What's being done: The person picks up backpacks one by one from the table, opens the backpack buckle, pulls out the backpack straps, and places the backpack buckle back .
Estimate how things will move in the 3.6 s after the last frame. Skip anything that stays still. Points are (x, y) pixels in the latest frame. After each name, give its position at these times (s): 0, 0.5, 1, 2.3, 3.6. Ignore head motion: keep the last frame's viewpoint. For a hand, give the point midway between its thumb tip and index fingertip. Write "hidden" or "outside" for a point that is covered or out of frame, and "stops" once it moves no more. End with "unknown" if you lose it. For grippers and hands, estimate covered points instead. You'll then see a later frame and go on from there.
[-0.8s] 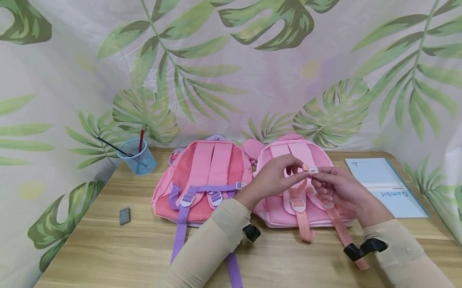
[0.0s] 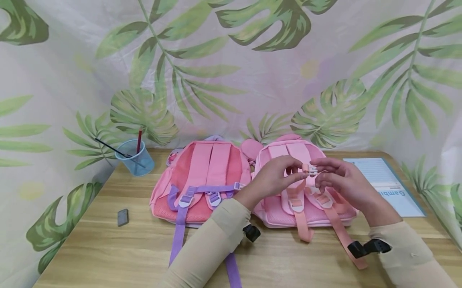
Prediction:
peach backpack chest strap with white buckle: (310, 170) (313, 169) (312, 169) (331, 171) (334, 190)
left hand: (295, 173) (295, 177) (288, 192) stops
right hand: (303, 171) (303, 170) (303, 169) (326, 168) (335, 190)

